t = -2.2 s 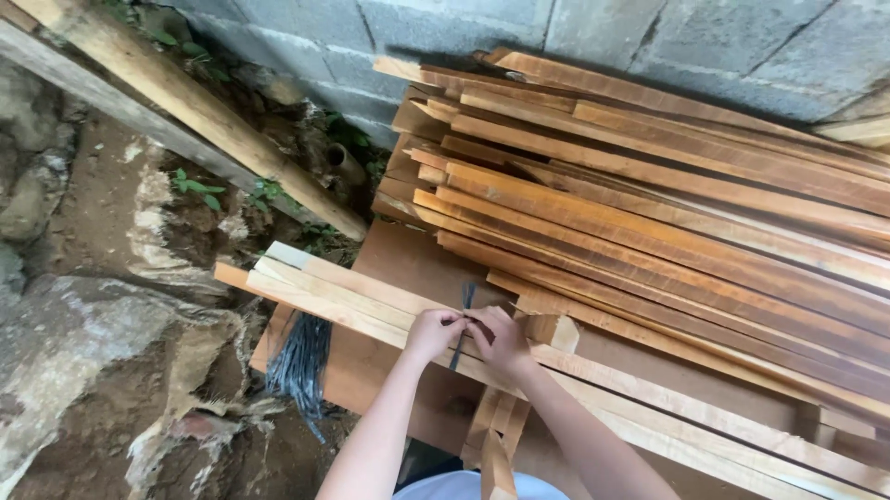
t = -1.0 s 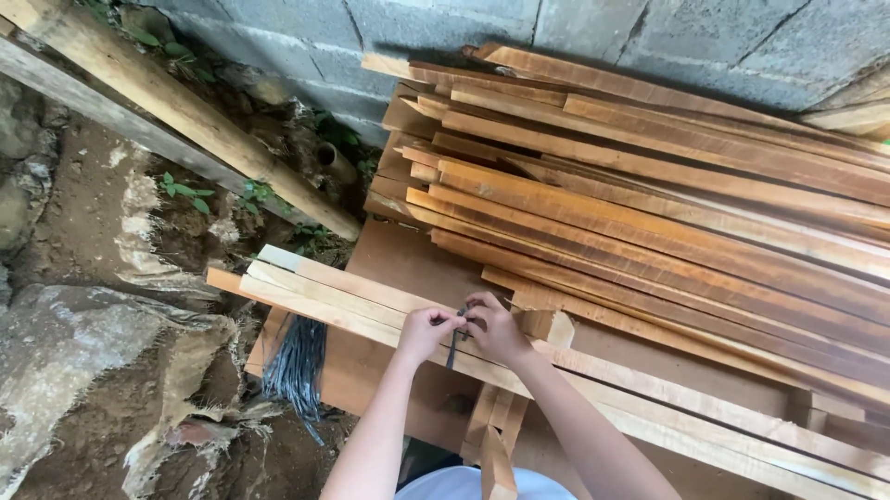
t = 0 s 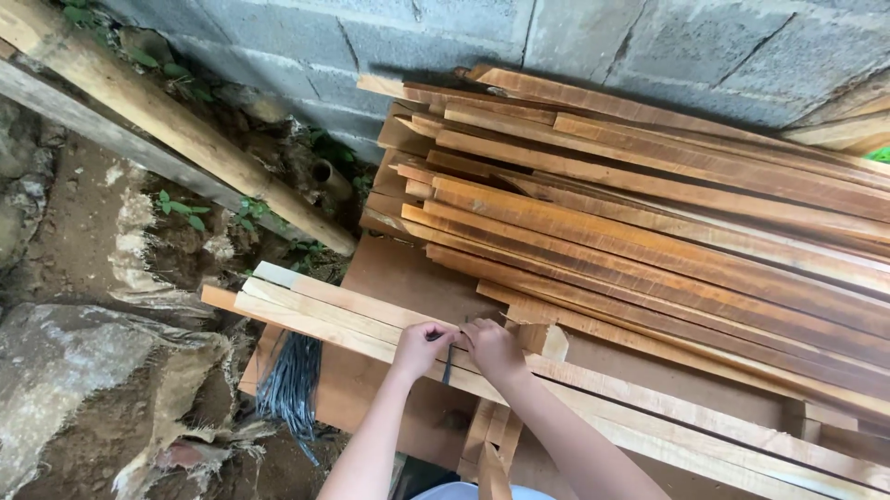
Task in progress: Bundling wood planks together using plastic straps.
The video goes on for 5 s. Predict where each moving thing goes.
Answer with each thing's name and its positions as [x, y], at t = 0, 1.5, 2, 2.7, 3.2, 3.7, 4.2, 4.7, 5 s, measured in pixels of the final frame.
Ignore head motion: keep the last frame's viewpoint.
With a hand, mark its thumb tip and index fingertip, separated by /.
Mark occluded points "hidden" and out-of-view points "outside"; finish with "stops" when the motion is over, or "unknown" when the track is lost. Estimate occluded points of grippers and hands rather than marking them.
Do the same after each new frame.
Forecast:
dark plastic strap: [452, 344] [460, 331] [458, 338] [452, 329] [460, 321] stops
left hand: [456, 339]/[454, 337] [462, 334]/[459, 334] [458, 361]/[444, 344] [458, 334]/[456, 336] [464, 344]/[469, 339] [470, 309]/[464, 308] [438, 337]/[439, 341] [445, 327]/[446, 329] [458, 327]/[454, 306]
right hand: [466, 338]/[468, 341] [469, 339]/[487, 292] [462, 320]/[494, 280] [460, 338]/[458, 337] [465, 316]/[466, 325] [462, 326]/[460, 329] [466, 315]/[462, 329] stops

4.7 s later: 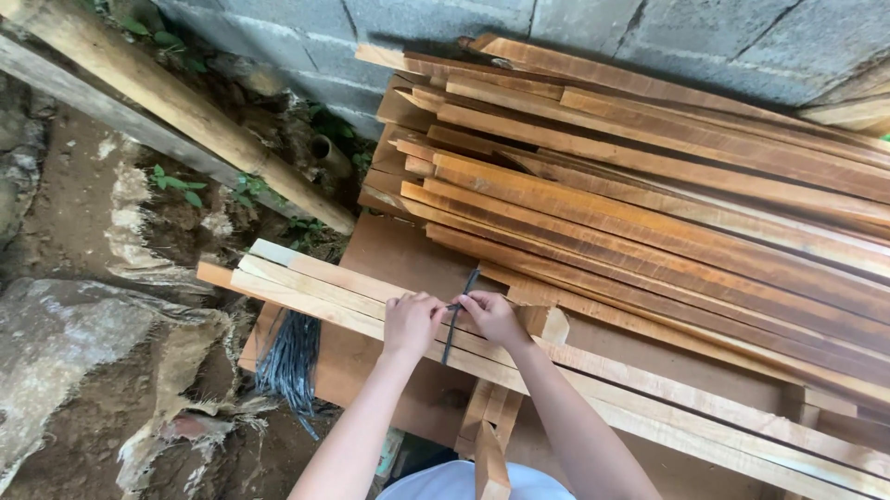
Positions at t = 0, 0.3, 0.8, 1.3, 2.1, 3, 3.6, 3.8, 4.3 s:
left hand: [442, 311]/[443, 313] [456, 310]/[451, 290] [456, 307]/[454, 307] [455, 311]/[453, 311] [456, 310]/[453, 308] [453, 320]/[448, 337] [445, 340]/[433, 352] [459, 338]/[442, 333] [440, 303]/[442, 309]
right hand: [461, 300]/[458, 315] [461, 301]/[460, 315] [462, 299]/[466, 296] [468, 315]/[466, 315] [469, 321]/[464, 321] [460, 292]/[462, 305] [461, 288]/[461, 296] [458, 287]/[458, 297] [468, 291]/[466, 299]

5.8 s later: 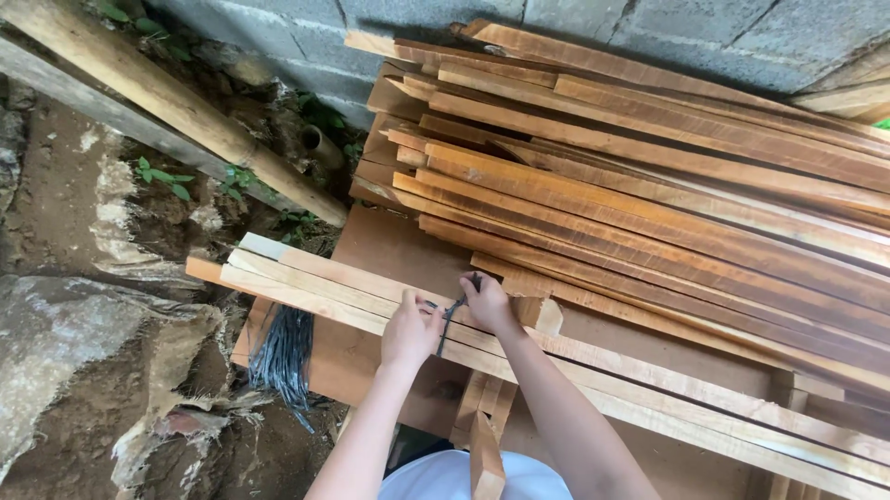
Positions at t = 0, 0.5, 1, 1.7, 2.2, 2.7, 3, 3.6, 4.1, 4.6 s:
left hand: [441, 311]/[422, 303] [445, 329]/[437, 298] [439, 325]/[439, 303] [438, 309]/[434, 305] [438, 310]/[439, 319] [449, 311]/[459, 322] [457, 324]/[459, 345] [452, 315]/[462, 331] [445, 326]/[444, 348] [452, 331]/[449, 355]
right hand: [462, 281]/[459, 280] [458, 287]/[464, 299] [463, 295]/[461, 302] [460, 283]/[460, 292] [459, 274]/[456, 283] [454, 276]/[450, 285] [452, 283]/[449, 289] [457, 282]/[452, 290] [458, 281]/[451, 287] [465, 309]/[465, 309]

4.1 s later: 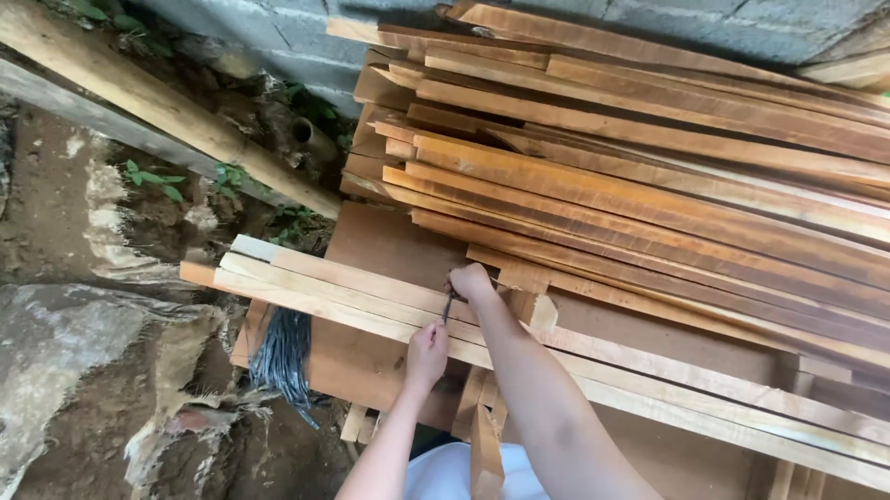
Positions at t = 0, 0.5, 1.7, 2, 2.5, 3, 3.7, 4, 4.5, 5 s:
left hand: [442, 326]/[443, 347] [450, 330]/[448, 354] [449, 328]/[448, 352] [448, 325]/[446, 351] [448, 326]/[447, 350] [450, 325]/[449, 348] [450, 325]/[448, 350] [450, 322]/[448, 348] [438, 325]/[443, 340] [432, 256]/[431, 278]
right hand: [455, 277]/[449, 283] [462, 306]/[463, 306] [457, 281]/[454, 288] [457, 279]/[453, 287] [453, 274]/[450, 282] [459, 297]/[454, 296] [457, 269]/[452, 280] [455, 270]/[450, 280] [449, 269]/[445, 273] [442, 290]/[441, 287]

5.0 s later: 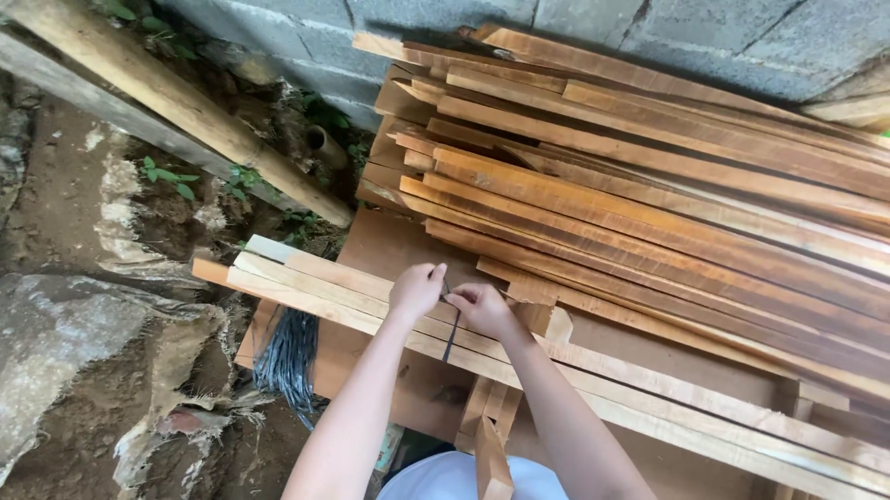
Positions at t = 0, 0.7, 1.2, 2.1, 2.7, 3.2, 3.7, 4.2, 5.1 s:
left hand: [442, 267]/[439, 288] [449, 301]/[447, 299] [453, 306]/[455, 301] [454, 299]/[452, 297] [453, 297]/[453, 297] [454, 300]/[455, 301] [459, 304]/[454, 301] [467, 303]/[454, 293] [465, 328]/[458, 340]
right hand: [449, 300]/[447, 298] [460, 290]/[459, 294] [460, 290]/[463, 296] [462, 296]/[457, 292] [466, 305]/[466, 310] [465, 311]/[466, 313] [466, 304]/[461, 298] [465, 302]/[463, 301] [463, 290]/[460, 294]

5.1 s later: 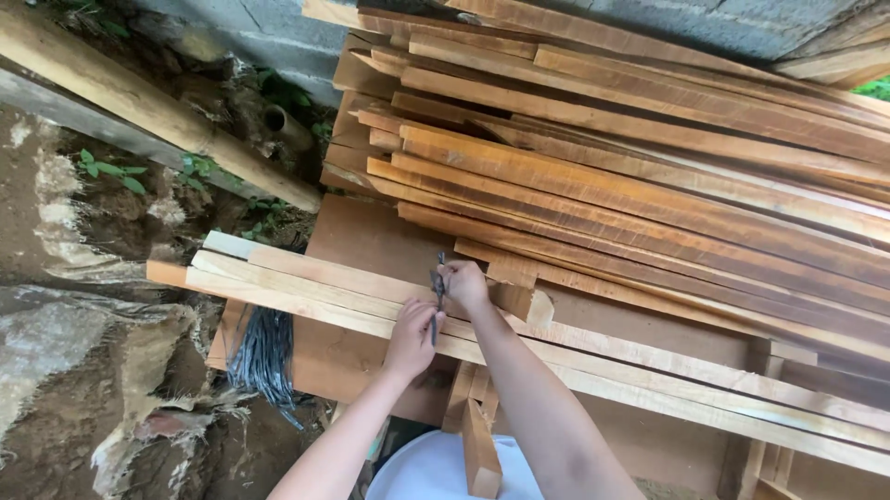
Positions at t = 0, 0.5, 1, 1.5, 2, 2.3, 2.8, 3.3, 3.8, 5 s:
left hand: [445, 314]/[439, 326] [441, 310]/[441, 327] [441, 310]/[441, 328] [439, 309]/[439, 327] [437, 310]/[438, 326] [440, 308]/[439, 324] [435, 307]/[436, 326] [427, 288]/[432, 293] [432, 262]/[424, 273] [419, 278]/[421, 278]
right hand: [443, 271]/[441, 274] [453, 302]/[450, 296] [446, 289]/[446, 287] [443, 262]/[436, 278] [461, 244]/[487, 225] [444, 296]/[458, 287] [444, 287]/[446, 286] [443, 276]/[445, 274] [438, 284]/[441, 289] [443, 277]/[438, 279]

